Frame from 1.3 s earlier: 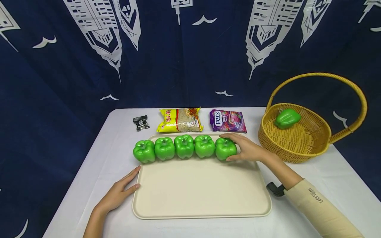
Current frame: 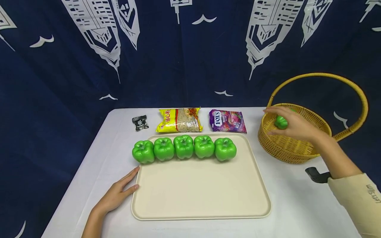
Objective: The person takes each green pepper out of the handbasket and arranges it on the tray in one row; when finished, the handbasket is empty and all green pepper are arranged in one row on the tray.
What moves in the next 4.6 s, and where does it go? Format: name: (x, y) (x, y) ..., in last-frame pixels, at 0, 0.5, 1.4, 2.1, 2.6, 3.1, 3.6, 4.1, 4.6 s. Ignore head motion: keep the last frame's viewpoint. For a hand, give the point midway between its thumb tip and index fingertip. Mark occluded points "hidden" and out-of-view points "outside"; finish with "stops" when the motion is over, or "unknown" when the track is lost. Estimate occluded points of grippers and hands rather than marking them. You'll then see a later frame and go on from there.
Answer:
green bell pepper: (285, 120) (285, 120) (287, 120) (286, 126) (285, 127) (289, 127) (292, 128) (286, 125) (264, 133)
right hand: (270, 123) (291, 113) (291, 120) (293, 125) (292, 127) (294, 126) (294, 124) (288, 123) (263, 132)

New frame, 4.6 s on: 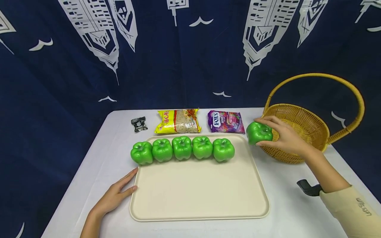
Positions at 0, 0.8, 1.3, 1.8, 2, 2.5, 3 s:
green bell pepper: (260, 133) (242, 146) stops
right hand: (261, 133) (243, 145) (242, 145) stops

